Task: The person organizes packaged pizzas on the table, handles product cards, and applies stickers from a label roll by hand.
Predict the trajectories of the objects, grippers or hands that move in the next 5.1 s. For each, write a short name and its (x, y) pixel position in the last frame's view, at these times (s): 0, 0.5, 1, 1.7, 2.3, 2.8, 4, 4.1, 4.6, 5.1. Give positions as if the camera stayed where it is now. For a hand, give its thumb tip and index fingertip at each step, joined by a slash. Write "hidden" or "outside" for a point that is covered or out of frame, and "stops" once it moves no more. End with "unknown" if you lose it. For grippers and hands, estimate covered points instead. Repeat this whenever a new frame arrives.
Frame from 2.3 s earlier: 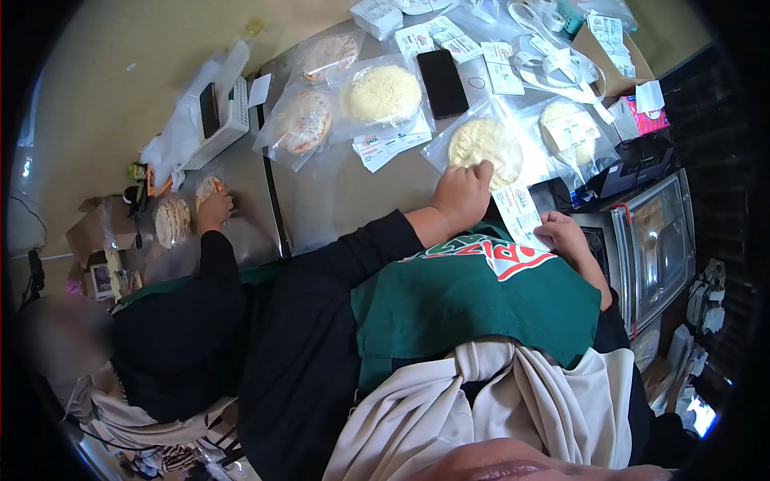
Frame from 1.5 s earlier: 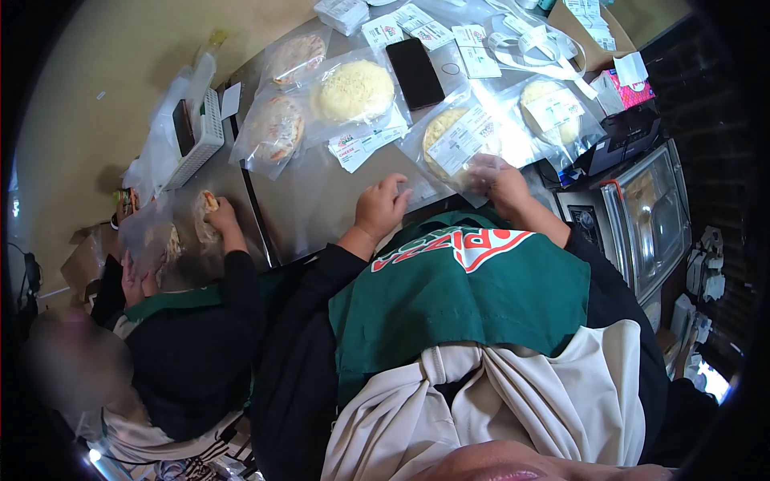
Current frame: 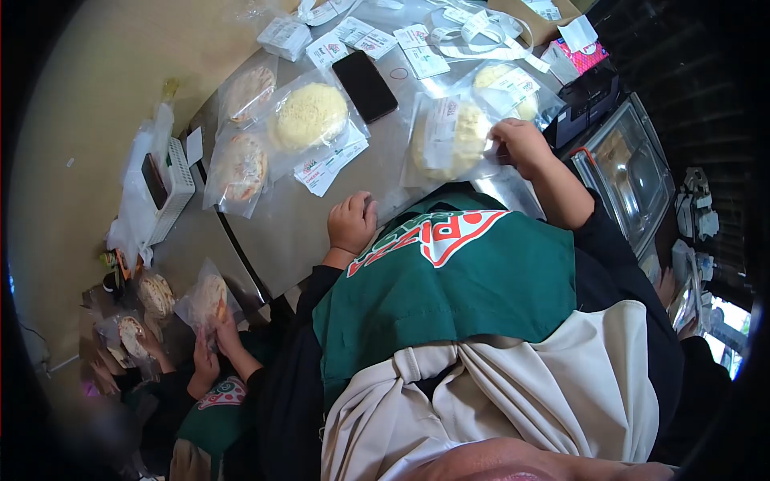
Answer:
bagged cheese pizza: (450, 139) (449, 139) (559, 57) (514, 85) (656, 201) (681, 257) hidden hidden hidden hidden
bagged cheese pizza with card: (505, 93) (505, 93) (505, 93) (505, 93) (654, 219) (680, 261) hidden hidden hidden hidden
white product card: (440, 132) (447, 133) (552, 52) (516, 85) hidden hidden hidden hidden hidden hidden
long white sticker strip: (481, 35) (481, 35) (481, 35) (481, 35) (481, 35) (481, 35) (482, 35) (479, 34) (474, 26) (480, 68)
left hand: (373, 205)/(367, 198) (374, 204)/(368, 196) (371, 205)/(367, 198) (371, 204)/(367, 197) (364, 205)/(360, 197) (377, 197)/(374, 188) (370, 205)/(363, 195) (368, 204)/(361, 196) (363, 205)/(357, 200) (412, 189)/(410, 169)
right hand: (492, 130)/(490, 136) (486, 159)/(485, 165) (577, 55)/(564, 45) (514, 123)/(512, 134) (695, 185)/(689, 191) (673, 265)/(670, 263) (470, 42)/(486, 46) (460, 35)/(481, 35) (488, 57)/(471, 49) (439, 174)/(423, 174)

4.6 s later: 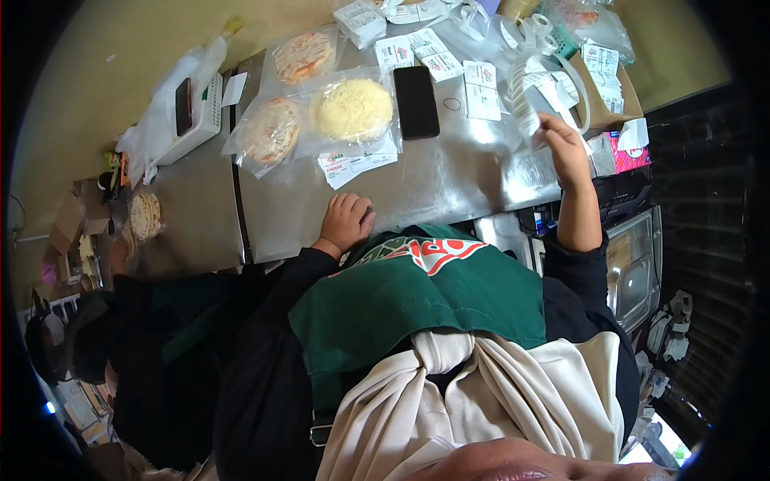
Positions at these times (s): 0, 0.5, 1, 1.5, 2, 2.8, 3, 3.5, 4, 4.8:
long white sticker strip: (541, 91) (532, 134) (515, 140) (509, 147) (501, 147) (507, 150) (495, 132) (475, 133) stops
stack of white product cards: (359, 161) (359, 161) (359, 161) (359, 161) (360, 159) (382, 204) stops
white product card: hidden hidden hidden hidden hidden hidden hidden (377, 203) (373, 206) (347, 164)
left hand: (371, 215)/(367, 208) (422, 224)/(428, 206) (410, 207)/(411, 204) (410, 223)/(410, 213) (353, 189)/(345, 155) (362, 232)/(357, 189) (363, 224)/(354, 188) (378, 215)/(372, 214) (359, 218)/(338, 200) (338, 173)/(334, 170)
right hand: (541, 132)/(529, 116) (451, 221)/(437, 214) (429, 189)/(431, 206) (427, 201)/(429, 208) (444, 200)/(451, 210) (447, 205)/(447, 210) (424, 226)/(428, 219) (417, 229)/(423, 224) (417, 228)/(421, 221) (421, 229)/(416, 219)

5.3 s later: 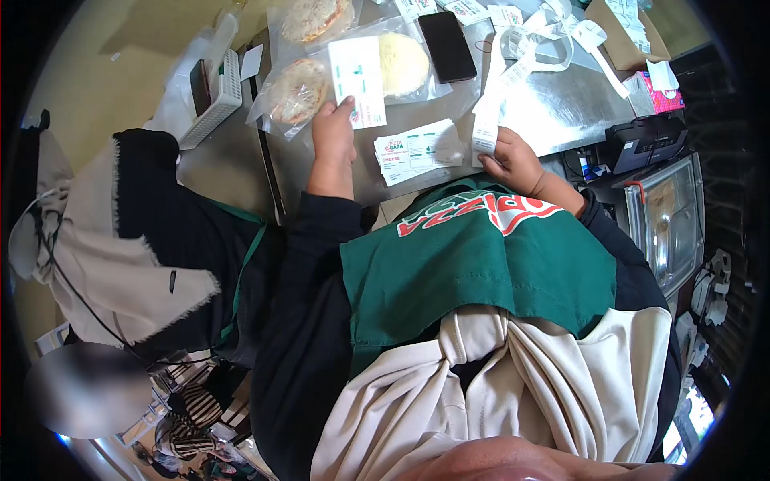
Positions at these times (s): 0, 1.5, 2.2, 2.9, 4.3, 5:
long white sticker strip: (511, 66) (530, 68) (531, 65) (565, 70) (538, 75) (507, 84)
white product card: (357, 82) (323, 97) (358, 68) (403, 77) (589, 89) (589, 89)
bagged cheese pizza: (395, 65) (395, 65) (393, 65) (392, 69) (578, 89) (578, 89)
left hand: (344, 96)/(348, 96) (309, 107)/(310, 104) (349, 76)/(348, 81) (414, 14)/(418, 21) (482, 159)/(488, 151) (413, 159)/(407, 161)
right hand: (486, 159)/(478, 144) (532, 182)/(529, 168) (526, 178)/(522, 163) (517, 177)/(520, 176) (499, 130)/(505, 142) (458, 166)/(468, 164)

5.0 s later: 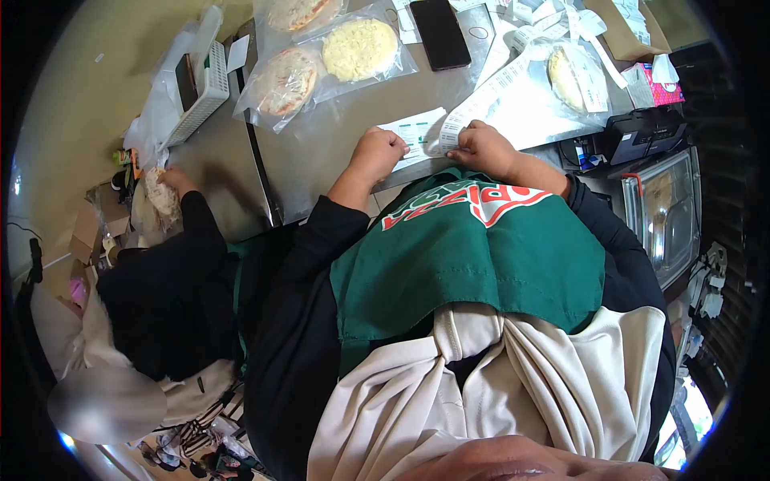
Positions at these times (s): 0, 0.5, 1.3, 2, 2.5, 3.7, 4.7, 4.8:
long white sticker strip: (505, 75) (509, 74) (510, 66) (514, 54) (566, 24) stops
stack of white product cards: (411, 137) (412, 138) (416, 141) (428, 150) stops
bagged cheese pizza: (360, 49) (360, 49) (360, 49) (392, 32) (551, 100) (566, 119) (561, 118) (557, 119)
white product card: (411, 136) (411, 137) (413, 135) outside (494, 3) (433, 77) (432, 99) (457, 105)
left hand: (405, 149)/(400, 151) (406, 149)/(380, 134) (383, 128)/(381, 125) (344, 17)/(348, 19) (492, 32)/(506, 31) (406, 87)/(405, 81) (400, 101)/(406, 94) (424, 96)/(428, 93)
right hand: (452, 156)/(462, 154) (453, 155)/(465, 151) (470, 134)/(481, 136) (479, 123)/(499, 132) (540, 92)/(493, 87) (594, 86)/(538, 54) (588, 88)/(536, 60) (577, 95)/(528, 70)

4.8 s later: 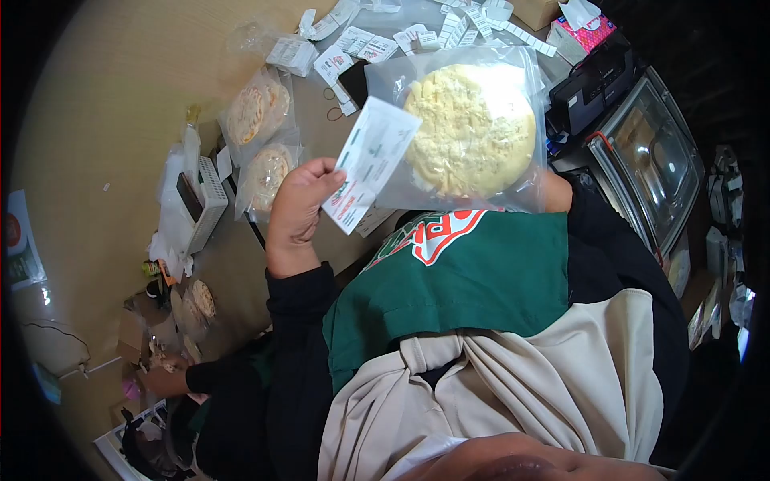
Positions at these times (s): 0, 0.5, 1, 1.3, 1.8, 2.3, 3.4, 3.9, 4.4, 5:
stack of white product cards: (374, 216) (374, 216) (374, 216) (374, 216) (374, 216) hidden (390, 190) stops
bagged cheese pizza: (503, 72) (503, 72) (503, 72) (503, 72) (503, 72) hidden (599, 117) (695, 254) (674, 278) (678, 270)
bagged cheese pizza: (469, 130) (470, 128) (467, 126) (464, 129) (474, 100) (516, 65) (601, 108) (698, 250) (677, 276) (680, 267)
white product card: (371, 165) (413, 130) (459, 135) (457, 136) (495, 94) (518, 68) hidden hidden hidden hidden
left hand: (340, 171)/(345, 166) (378, 131)/(379, 130) (349, 120)/(365, 127) (403, 155)/(408, 166) (461, 37)/(465, 48) (496, 96)/(494, 103) (392, 213)/(379, 182) (372, 196)/(374, 181) (369, 199)/(374, 184) (381, 209)/(376, 182)
right hand: (470, 100)/(418, 104) (468, 99)/(418, 102) (468, 94)/(419, 96) (473, 108)/(435, 109) (518, 146)/(502, 154) (534, 102)/(503, 124) (651, 69)/(645, 74) (741, 249)/(736, 253) (670, 279)/(667, 279) (676, 293)/(672, 294)

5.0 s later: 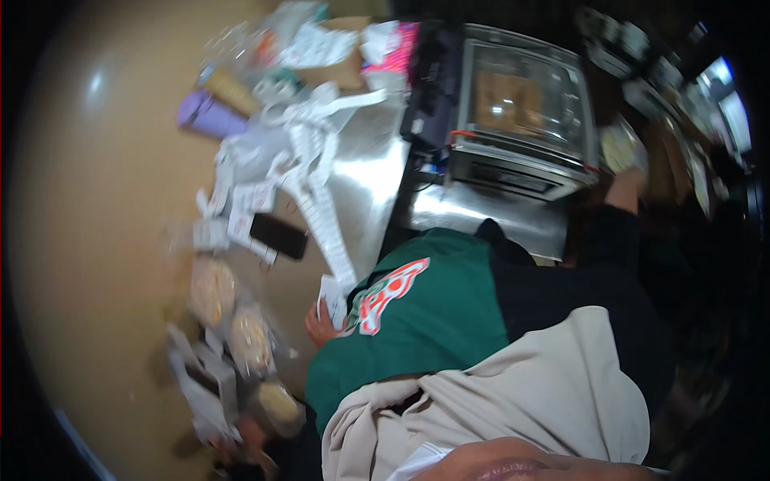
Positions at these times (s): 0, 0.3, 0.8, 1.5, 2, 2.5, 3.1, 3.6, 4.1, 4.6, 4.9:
long white sticker strip: (313, 174) (313, 174) (313, 174) (313, 174) (322, 175) (324, 180) (319, 175) (300, 179) (272, 189) stops
stack of white product cards: (333, 301) (305, 323) (299, 334) (287, 348) (280, 357) (273, 362) stops
bagged cheese pizza: (278, 405) (278, 405) (278, 405) (278, 405) (278, 405) (278, 405) (263, 288) (243, 281) (307, 281) (309, 285) (306, 291)
left hand: (340, 315)/(322, 298) (347, 315)/(317, 304) (347, 317)/(317, 307) (346, 317)/(317, 308) (341, 326)/(319, 316) (321, 309)/(305, 305) (286, 284)/(285, 282) (204, 321)/(204, 313) (233, 330)/(233, 321) (247, 331)/(249, 325) (267, 338)/(268, 335)
right hand: (634, 168)/(632, 173) (560, 44)/(533, 34) outside (230, 458)/outside (372, 220)/(369, 194) (375, 209)/(366, 199) (377, 209)/(366, 199) (344, 223)/(336, 205) (271, 248)/(271, 251) (270, 251)/(272, 255) (285, 253)/(289, 257)

